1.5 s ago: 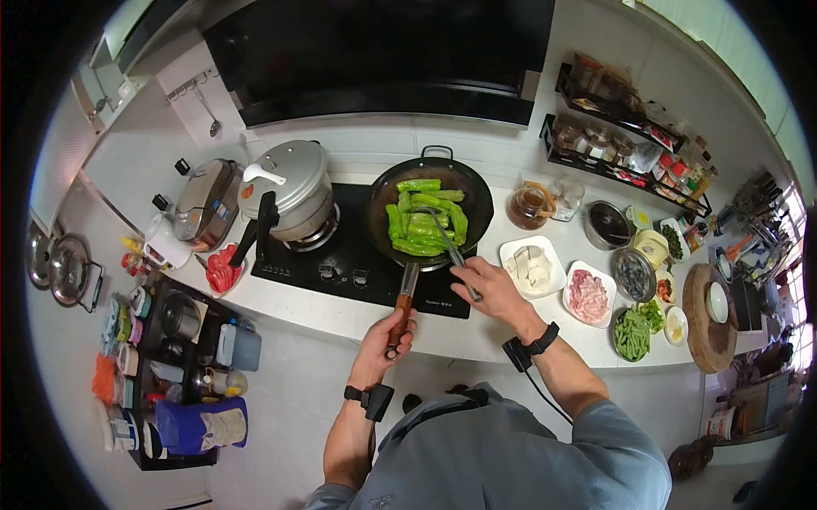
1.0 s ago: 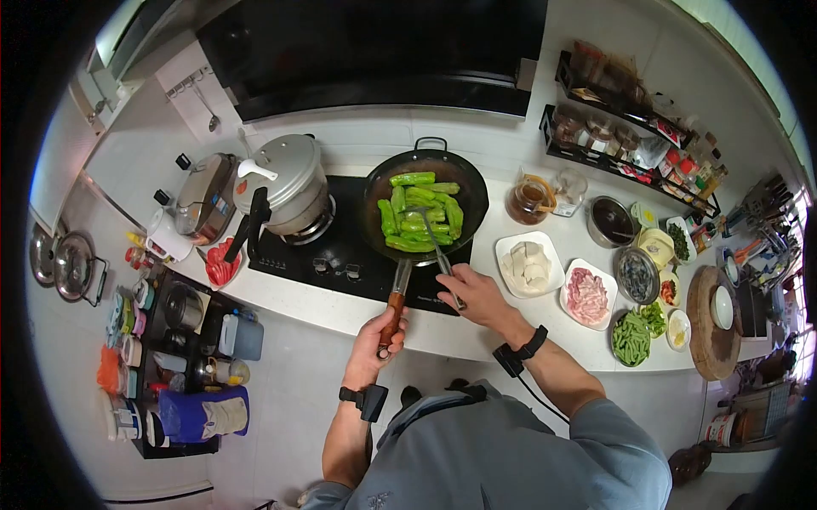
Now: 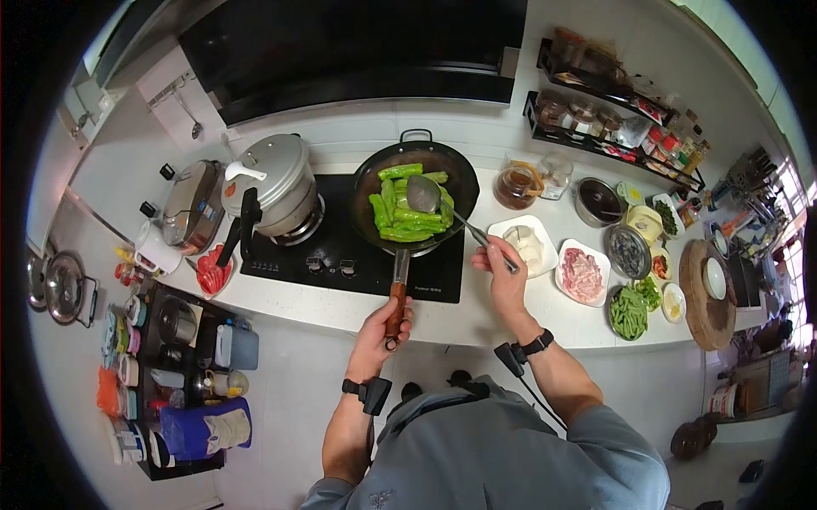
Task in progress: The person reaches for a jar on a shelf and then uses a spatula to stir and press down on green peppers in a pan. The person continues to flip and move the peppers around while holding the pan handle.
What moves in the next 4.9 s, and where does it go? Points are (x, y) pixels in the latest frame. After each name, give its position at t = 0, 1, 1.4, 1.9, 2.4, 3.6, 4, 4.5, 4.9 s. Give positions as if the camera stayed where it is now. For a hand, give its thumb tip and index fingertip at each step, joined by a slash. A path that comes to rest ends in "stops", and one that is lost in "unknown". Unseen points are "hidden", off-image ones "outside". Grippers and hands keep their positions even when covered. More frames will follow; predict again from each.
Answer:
black wok with wooden handle: (414, 195) (387, 200) (391, 198) (400, 194) stops
metal spatula: (465, 223) (432, 232) (437, 230) (441, 231) (442, 226) (451, 226) (446, 223) (439, 215) (436, 210)
pile of green peppers: (410, 204) (376, 212) (382, 208) (393, 202) stops
right hand: (491, 246)/(484, 238) (452, 236)/(452, 238) (462, 229)/(460, 236) (476, 215)/(466, 225) (472, 208)/(470, 226) (484, 206)/(479, 221) (474, 204)/(468, 218) (466, 201)/(459, 217) (464, 190)/(459, 207)

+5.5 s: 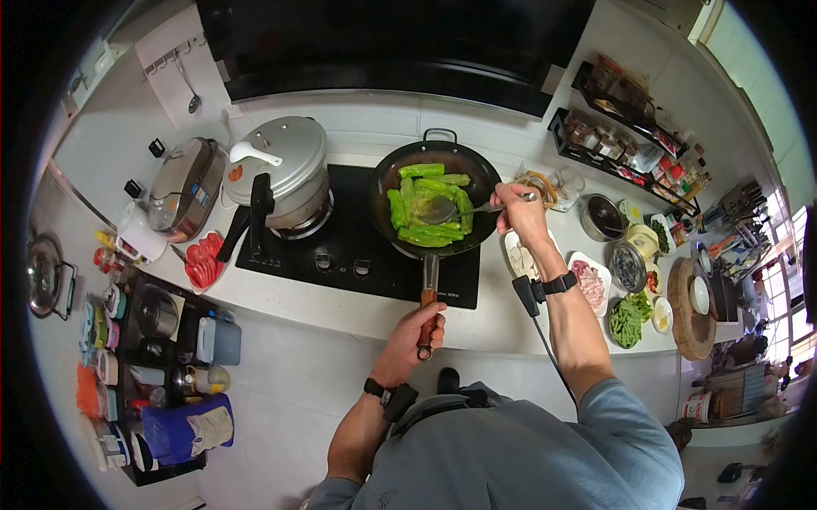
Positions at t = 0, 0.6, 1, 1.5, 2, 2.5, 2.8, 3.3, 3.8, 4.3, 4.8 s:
metal spatula: (477, 210) (496, 233) (493, 238) (488, 242) (480, 243) (474, 228) (473, 236) (489, 237) (489, 230) (507, 217) (502, 208)
right hand: (500, 186)/(496, 205) (531, 211)/(524, 227) (523, 225)/(517, 239) (533, 227)/(525, 241) (520, 226)/(514, 243) (503, 203)/(500, 219) (501, 215)/(500, 232) (517, 227)/(509, 240) (514, 220)/(504, 234) (530, 207)/(521, 221) (521, 193)/(515, 209)

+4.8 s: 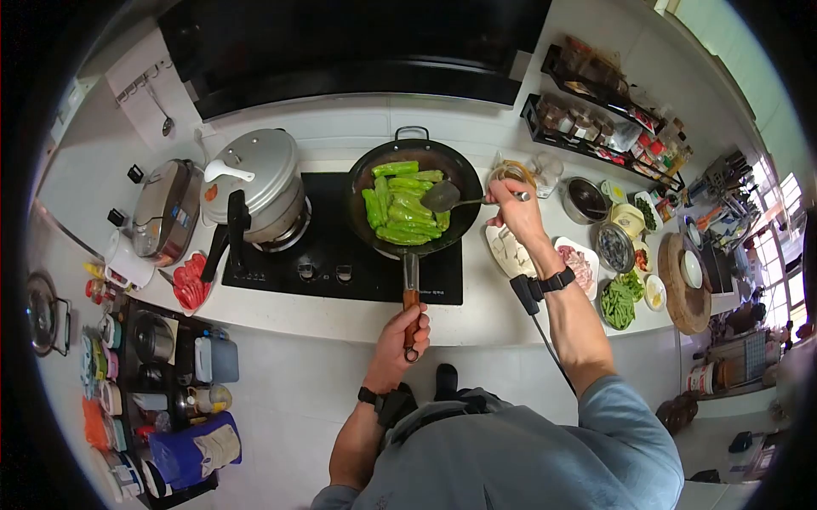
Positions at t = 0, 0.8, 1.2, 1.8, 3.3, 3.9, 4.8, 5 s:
metal spatula: (476, 201) (481, 216) (474, 209) (461, 221) (443, 192) (475, 197) stops
right hand: (493, 184)/(490, 201) (494, 197)/(494, 215) (483, 193)/(483, 210) (473, 210)/(472, 227) (466, 188)/(460, 199) (494, 193)/(486, 203) (499, 182)/(492, 197) (497, 183)/(492, 198)

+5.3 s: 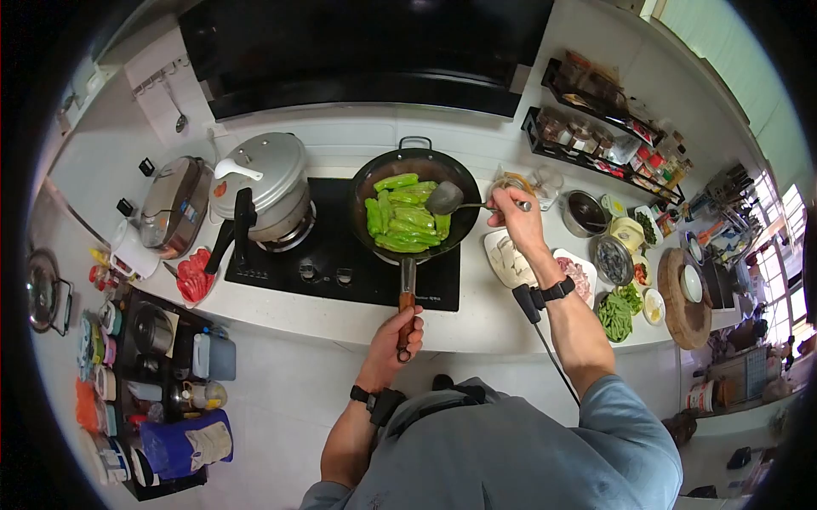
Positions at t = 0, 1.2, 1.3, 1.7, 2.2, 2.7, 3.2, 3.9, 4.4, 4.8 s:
metal spatula: (477, 205) (422, 230) (418, 229) (418, 220) (423, 212) (438, 213) (430, 217) (408, 213) (418, 211) (431, 215)
pile of green peppers: (407, 214) (391, 214) (390, 213) (389, 213) (397, 210) (406, 210) (407, 210) (402, 206) stops
right hand: (497, 191)/(491, 206) (444, 225)/(437, 235) (437, 227)/(431, 239) (436, 214)/(432, 228) (445, 214)/(440, 227) (450, 210)/(449, 223) (428, 220)/(436, 224) (403, 231)/(415, 236) (428, 206)/(426, 218) (466, 200)/(457, 213)

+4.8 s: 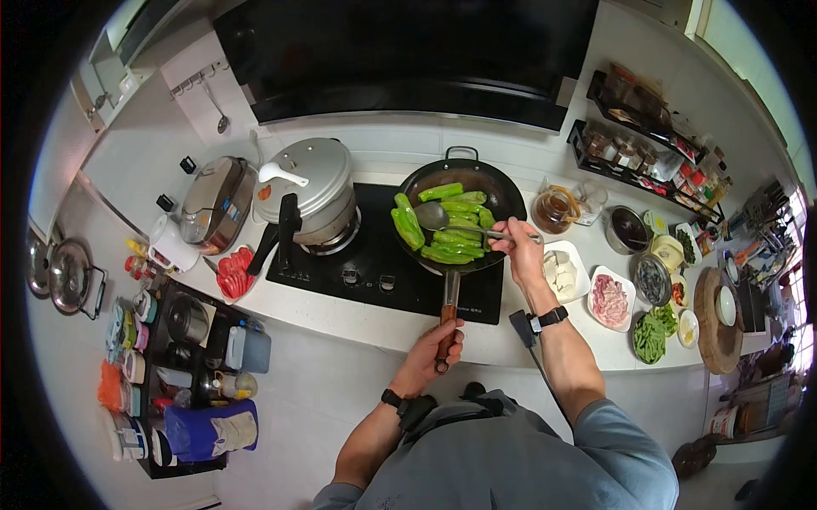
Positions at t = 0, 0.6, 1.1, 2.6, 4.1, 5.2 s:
metal spatula: (477, 231) (475, 226) (450, 251) (467, 230) (486, 237) (456, 239)
right hand: (512, 218)/(503, 230) (502, 231)/(494, 239) (448, 281)/(453, 281) (466, 264)/(471, 262) (496, 261)/(499, 263) (463, 248)/(462, 251)

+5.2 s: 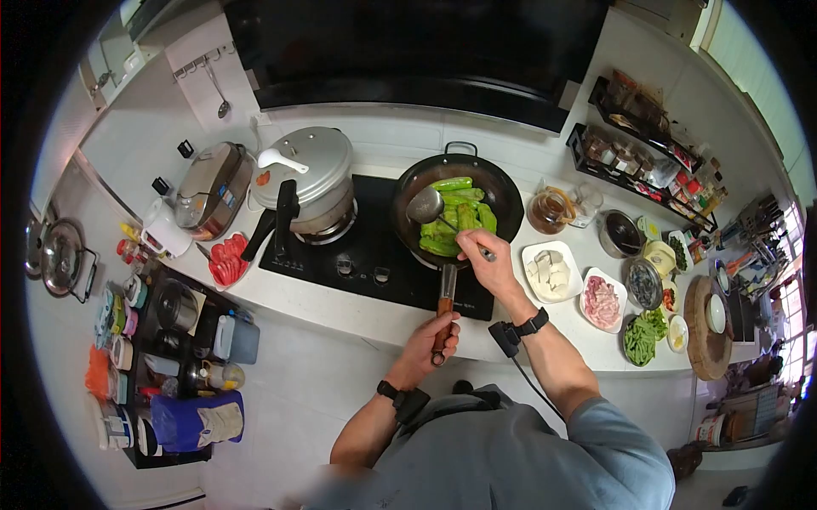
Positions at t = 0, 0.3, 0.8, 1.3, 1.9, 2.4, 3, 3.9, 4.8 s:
black wok with wooden handle: (457, 209) (457, 208) (458, 208) (460, 209) (457, 209) (456, 208) (458, 209) (465, 209) (475, 210)
metal spatula: (456, 231) (478, 223) (467, 235) (518, 232) (495, 238) (480, 235) (484, 243) (516, 243) (512, 227)
pile of green peppers: (456, 217) (454, 217) (456, 217) (452, 220) (452, 220) (452, 220) (451, 219) (462, 217) (474, 217)
right hand: (463, 240)/(461, 244) (488, 232)/(486, 236) (483, 241)/(478, 248) (525, 249)/(524, 254) (503, 249)/(501, 254) (487, 250)/(486, 254) (507, 244)/(497, 251) (542, 248)/(530, 256) (527, 224)/(519, 236)

